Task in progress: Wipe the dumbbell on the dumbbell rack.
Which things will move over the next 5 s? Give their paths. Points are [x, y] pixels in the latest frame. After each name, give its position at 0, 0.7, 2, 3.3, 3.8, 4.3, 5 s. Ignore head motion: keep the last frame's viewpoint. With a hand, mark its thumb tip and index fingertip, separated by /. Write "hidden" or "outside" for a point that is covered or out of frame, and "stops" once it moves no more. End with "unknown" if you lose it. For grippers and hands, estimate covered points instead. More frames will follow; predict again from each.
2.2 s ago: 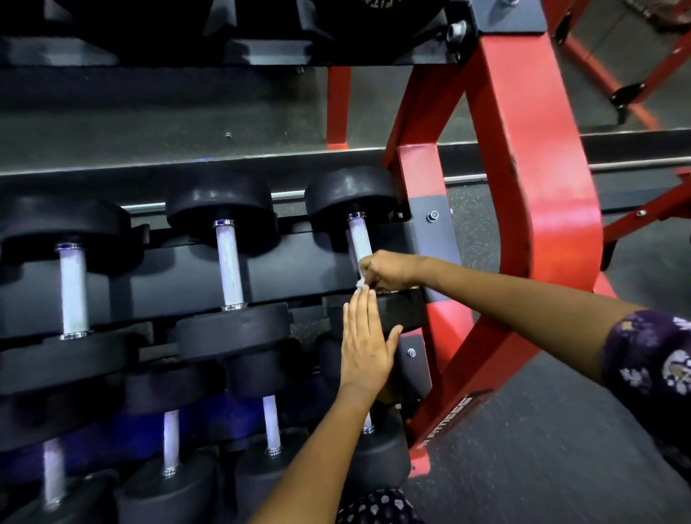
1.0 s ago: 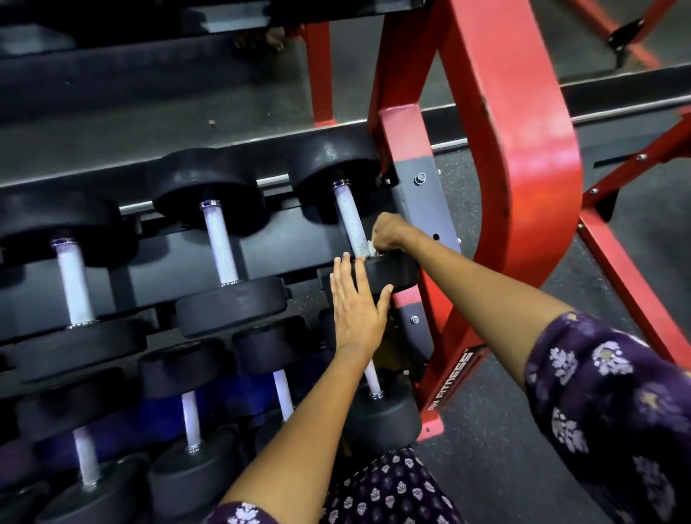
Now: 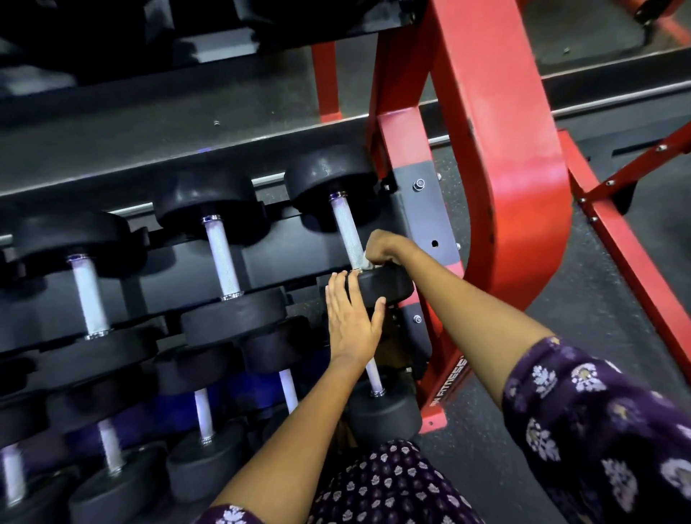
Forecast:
white wipe: [367, 263] [366, 256] [350, 215] [347, 203] [339, 224] [363, 252] [339, 247]
left hand: [380, 294]/[351, 274] [380, 293]/[351, 273] [379, 288]/[353, 274] [376, 286]/[350, 276] stops
right hand: [373, 260]/[374, 265] [370, 253]/[367, 251] [363, 224]/[359, 215] [361, 192]/[354, 195] [353, 203]/[339, 223] [366, 256]/[368, 257] [344, 247]/[341, 240]

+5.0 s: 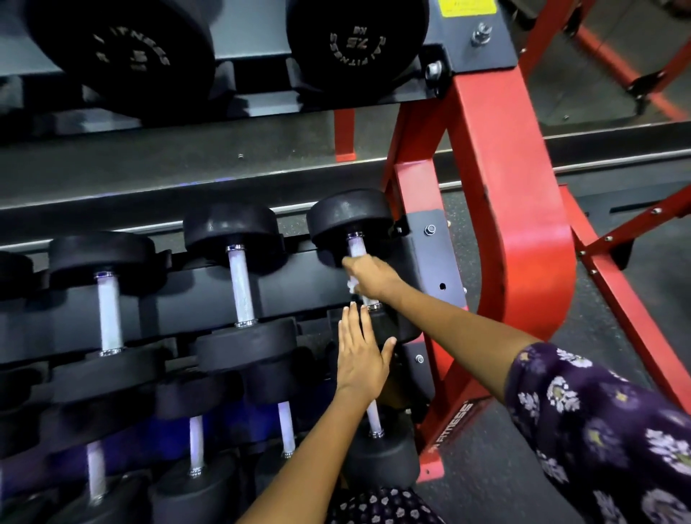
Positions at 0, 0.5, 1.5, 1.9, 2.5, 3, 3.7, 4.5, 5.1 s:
white wipe: [353, 284] [350, 297] [349, 270] [349, 253] [356, 247] [364, 262] [362, 299] [381, 299] [367, 283]
left hand: [387, 323]/[359, 318] [386, 323]/[359, 322] [387, 323]/[357, 315] [386, 320]/[359, 315] [400, 330]/[361, 310] [391, 337]/[360, 306] stops
right hand: [358, 285]/[355, 278] [363, 300]/[365, 302] [357, 270]/[354, 267] [361, 259]/[357, 256] [362, 256]/[360, 256] [369, 270]/[365, 276] [370, 287]/[373, 277] [385, 290]/[394, 284] [374, 282]/[370, 287]

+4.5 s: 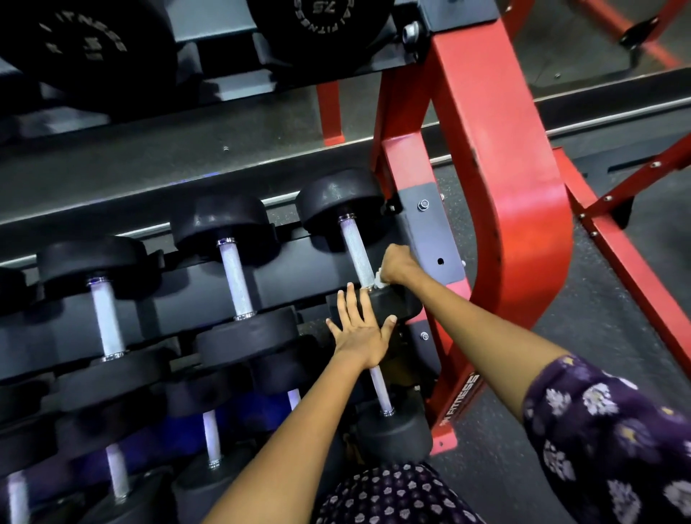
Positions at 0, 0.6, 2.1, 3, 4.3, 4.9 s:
white wipe: [379, 279] [364, 265] [379, 327] outside hidden hidden
left hand: [392, 316]/[360, 289] [392, 317]/[360, 287] [383, 320]/[387, 309] outside unknown
right hand: [382, 270]/[390, 263] [370, 263]/[367, 268] [385, 317]/[387, 321] outside unknown

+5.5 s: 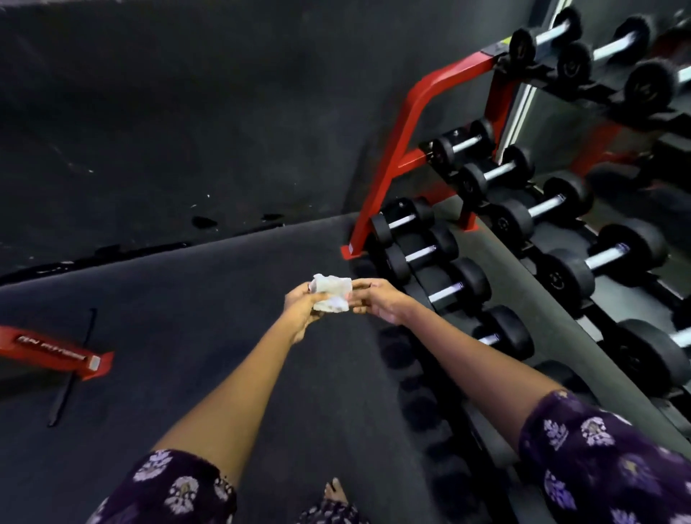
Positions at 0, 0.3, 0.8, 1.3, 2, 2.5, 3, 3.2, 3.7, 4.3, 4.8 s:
white wipe: [331, 293] [324, 244] [335, 184] [355, 158] [377, 196] [398, 215] [394, 218] [394, 218] [401, 219] [393, 220] [400, 220]
left hand: [329, 299]/[330, 288] [319, 248]/[321, 242] [331, 177]/[329, 179] [352, 160]/[352, 152] [371, 197]/[371, 196] [385, 231]/[385, 211] [384, 231]/[387, 220] [384, 231]/[387, 219] [385, 227]/[386, 217] stops
right hand: [345, 300]/[342, 291] [334, 253]/[329, 244] [341, 175]/[341, 178] [359, 160]/[358, 157] [378, 195]/[377, 190] [397, 215]/[398, 216] [395, 217]/[396, 223] [393, 222]/[394, 224] [400, 217]/[401, 219] [393, 222]/[394, 222] [402, 219]/[404, 218]

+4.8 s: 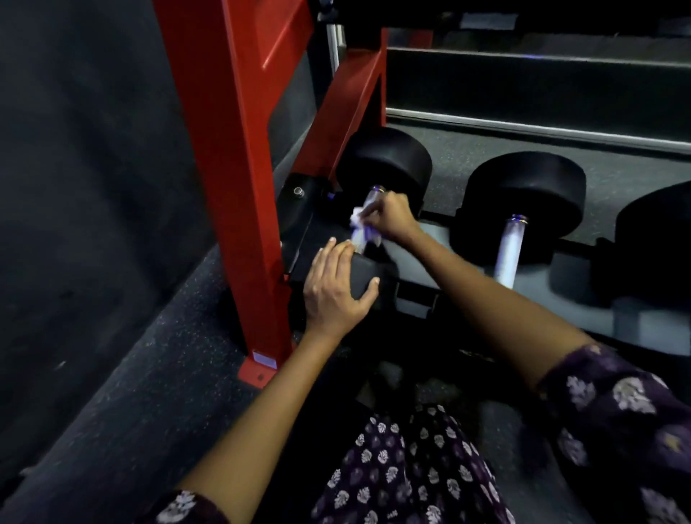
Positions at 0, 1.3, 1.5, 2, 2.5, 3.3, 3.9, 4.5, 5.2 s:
white wipe: [363, 227] [363, 212] [345, 243] [348, 249] [344, 247] [349, 248] [350, 227] [350, 245] [345, 245]
left hand: [370, 273]/[347, 247] [371, 273]/[348, 247] [368, 271]/[344, 246] [387, 281]/[329, 244] [385, 285]/[330, 250] [395, 284]/[306, 237] [388, 277]/[308, 233] stops
right hand: [368, 221]/[367, 217] [357, 213]/[364, 212] [354, 252]/[352, 251] [366, 251]/[354, 255] [343, 247]/[334, 249] [360, 251]/[353, 253] [355, 225]/[360, 227] [351, 232]/[353, 232] [348, 239]/[349, 237]

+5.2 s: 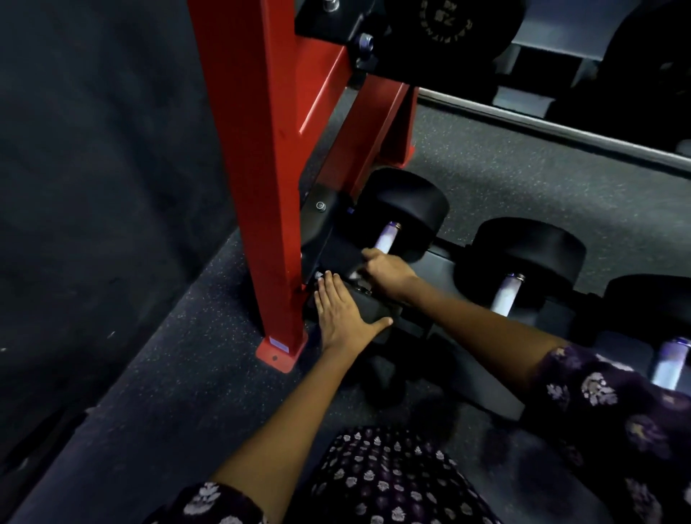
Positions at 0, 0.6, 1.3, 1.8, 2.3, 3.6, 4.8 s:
white wipe: [358, 277] [354, 282] [367, 285] [376, 287] [381, 285] [391, 248] [379, 221]
right hand: [361, 273]/[363, 268] [363, 279]/[364, 279] [375, 288]/[373, 288] [377, 296]/[371, 289] [380, 289]/[378, 283] [388, 237]/[392, 243] [366, 246]/[380, 224]

